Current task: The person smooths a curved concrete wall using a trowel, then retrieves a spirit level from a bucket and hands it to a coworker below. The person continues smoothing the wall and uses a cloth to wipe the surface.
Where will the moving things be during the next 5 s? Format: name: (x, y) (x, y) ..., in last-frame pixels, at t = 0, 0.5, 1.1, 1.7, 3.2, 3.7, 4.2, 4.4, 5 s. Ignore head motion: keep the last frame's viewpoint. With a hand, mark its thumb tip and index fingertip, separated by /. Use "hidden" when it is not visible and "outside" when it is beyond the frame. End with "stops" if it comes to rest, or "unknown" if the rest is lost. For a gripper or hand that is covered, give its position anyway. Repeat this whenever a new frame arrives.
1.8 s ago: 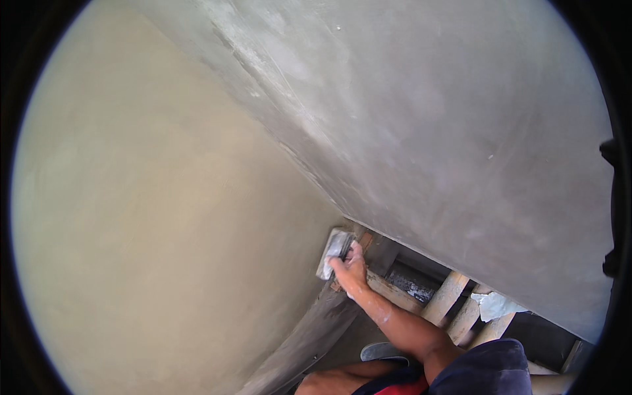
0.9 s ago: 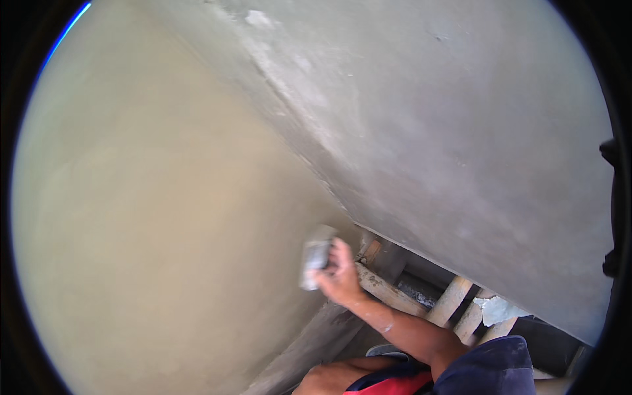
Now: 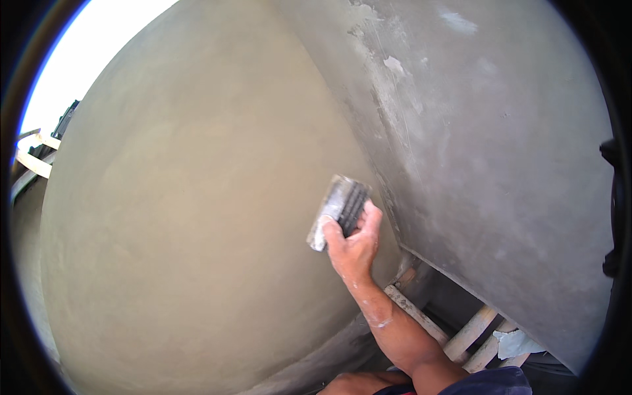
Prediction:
dark ribbed sponge float: (338, 211) (304, 220) (222, 304) (199, 299) (76, 276) (78, 289) (55, 295) (97, 348) (39, 257)
left hand: outside outside outside outside outside/(257, 383) outside/(257, 382) outside/(257, 379) outside/(260, 378) (266, 381)/(262, 365)
right hand: (325, 216)/(359, 200) (296, 250)/(324, 199) (247, 311)/(219, 292) (226, 298)/(192, 296) (91, 279)/(57, 269) (94, 287)/(61, 284) (74, 300)/(47, 293) (109, 347)/(88, 342) (34, 263)/(39, 251)

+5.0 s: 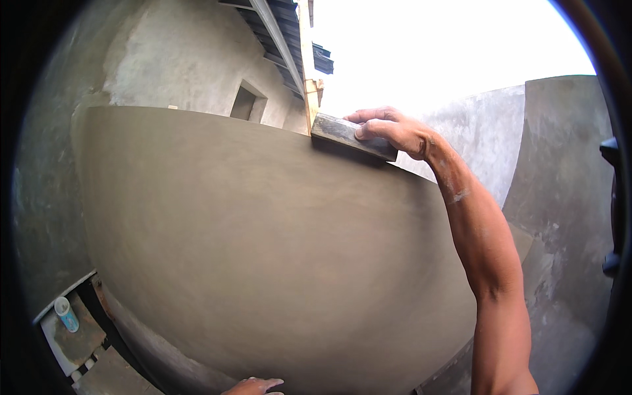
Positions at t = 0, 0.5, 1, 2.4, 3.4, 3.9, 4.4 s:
dark ribbed sponge float: (354, 138) (436, 176) (439, 161) (327, 171) (369, 245) (520, 245) (469, 335)
left hand: outside/(279, 381) outside/(274, 383) outside/(280, 382) outside/(271, 383) outside/(270, 385) (256, 394)/(255, 385) (271, 394)/(268, 382)
right hand: (360, 136)/(343, 128) (448, 179)/(429, 167) (455, 173)/(441, 139) (318, 203)/(340, 169) (360, 261)/(378, 238) (509, 248)/(526, 247) (463, 332)/(484, 328)

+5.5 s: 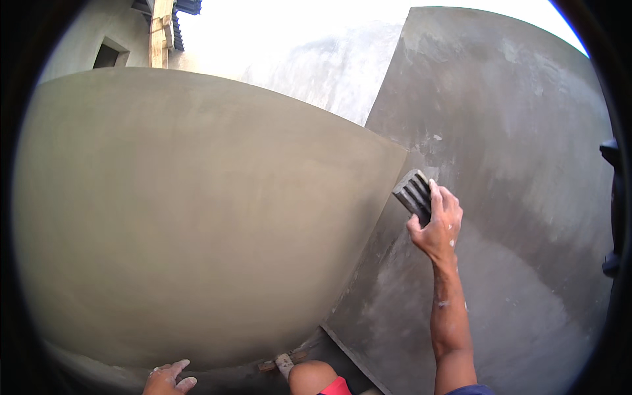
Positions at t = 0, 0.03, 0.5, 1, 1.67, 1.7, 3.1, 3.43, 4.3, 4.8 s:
dark ribbed sponge float: (417, 196) (421, 190) (443, 189) (418, 167) (411, 169) (407, 178) (431, 139) (422, 141) (423, 137) (409, 128)
left hand: (194, 384)/(183, 364) (197, 384)/(186, 363) (206, 388)/(195, 367) outside outside outside outside/(193, 384) outside/(197, 378) outside/(205, 384) outside
right hand: (417, 221)/(433, 186) (426, 212)/(438, 176) (450, 208)/(450, 170) (428, 185)/(426, 154) (415, 187)/(417, 159) (413, 193)/(414, 165) (439, 160)/(436, 135) (431, 158)/(425, 139) (431, 150)/(423, 135) (416, 135)/(409, 123)

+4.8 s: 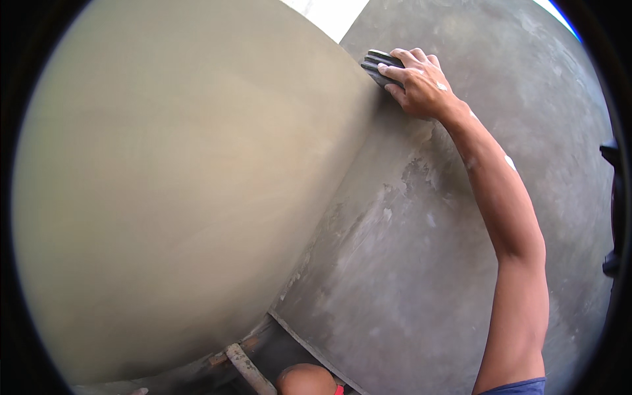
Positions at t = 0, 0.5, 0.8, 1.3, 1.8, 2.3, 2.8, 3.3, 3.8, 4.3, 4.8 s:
dark ribbed sponge float: (384, 70) (404, 82) (399, 82) (407, 30) (412, 118) (396, 119) (355, 186) (296, 317) (195, 362) hidden hidden
left hand: outside/(146, 389) (159, 394)/(149, 376) outside/(151, 381) outside/(151, 385) outside/(155, 381) outside/(152, 379) outside/(145, 377) (146, 380)/(137, 359) outside/(116, 371) unknown
right hand: (394, 79)/(385, 65) (416, 101)/(409, 78) (411, 98)/(401, 80) (406, 55)/(410, 31) (428, 141)/(418, 107) (413, 140)/(404, 107) (368, 213)/(362, 185) (307, 332)/(303, 312) (201, 355)/(194, 352) (122, 390)/(127, 390) (178, 389)/(177, 385)

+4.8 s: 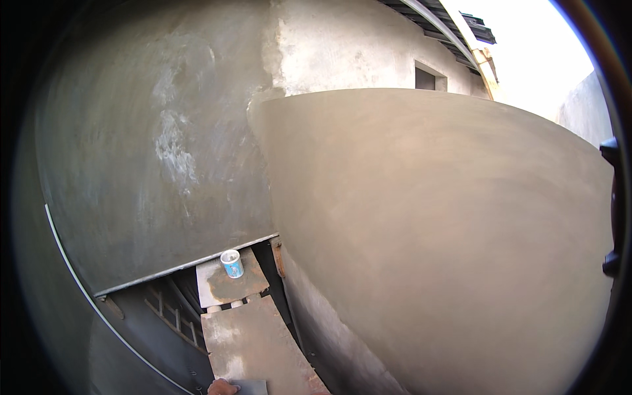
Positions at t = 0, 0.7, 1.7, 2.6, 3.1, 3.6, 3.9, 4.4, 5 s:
left hand: (240, 388)/(228, 389) (253, 371)/(246, 357) unknown
right hand: outside outside (527, 384)/(509, 393) (339, 180)/(351, 209) (366, 76)/(380, 80) (362, 108)/(386, 120) (357, 99)/(389, 114) (362, 88)/(398, 108) (358, 80)/(394, 104)

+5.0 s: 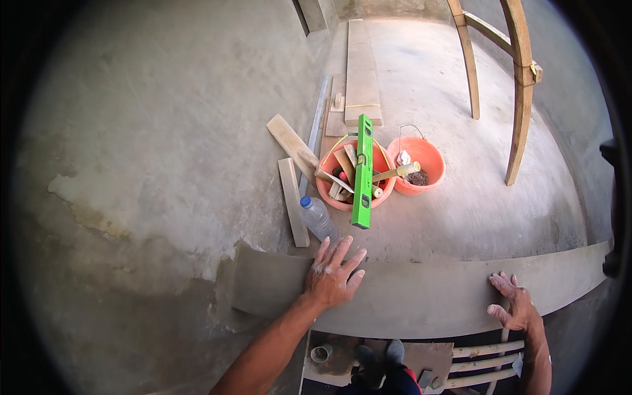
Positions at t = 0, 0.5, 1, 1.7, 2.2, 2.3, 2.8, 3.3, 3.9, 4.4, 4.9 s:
short wooden plank: (293, 202) (293, 202) (293, 202) (285, 209) (279, 230) (279, 230) (279, 230) (273, 238) (279, 214) (292, 201) (292, 201)
green spirit level: (363, 171) (363, 171) (363, 171) (363, 171) (363, 171) (363, 171) (363, 172) (361, 162) (361, 162) (364, 168) (364, 152)
left hand: (360, 274)/(362, 251) (366, 281)/(364, 258) (370, 286)/(364, 262) (358, 285)/(356, 262) (360, 280)/(355, 258) (361, 280)/(355, 258) (364, 277)/(357, 256) (365, 279)/(357, 257) (362, 280)/(355, 259) stops
right hand: (486, 313)/(496, 281) (387, 215)/(382, 193) (293, 174)/(294, 157) (274, 178)/(273, 174) (257, 202)/(261, 191) (281, 183)/(288, 174) (353, 176)/(371, 155) (279, 231)/(270, 223) (270, 225)/(266, 219) (345, 145)/(361, 138) (356, 147)/(365, 151)

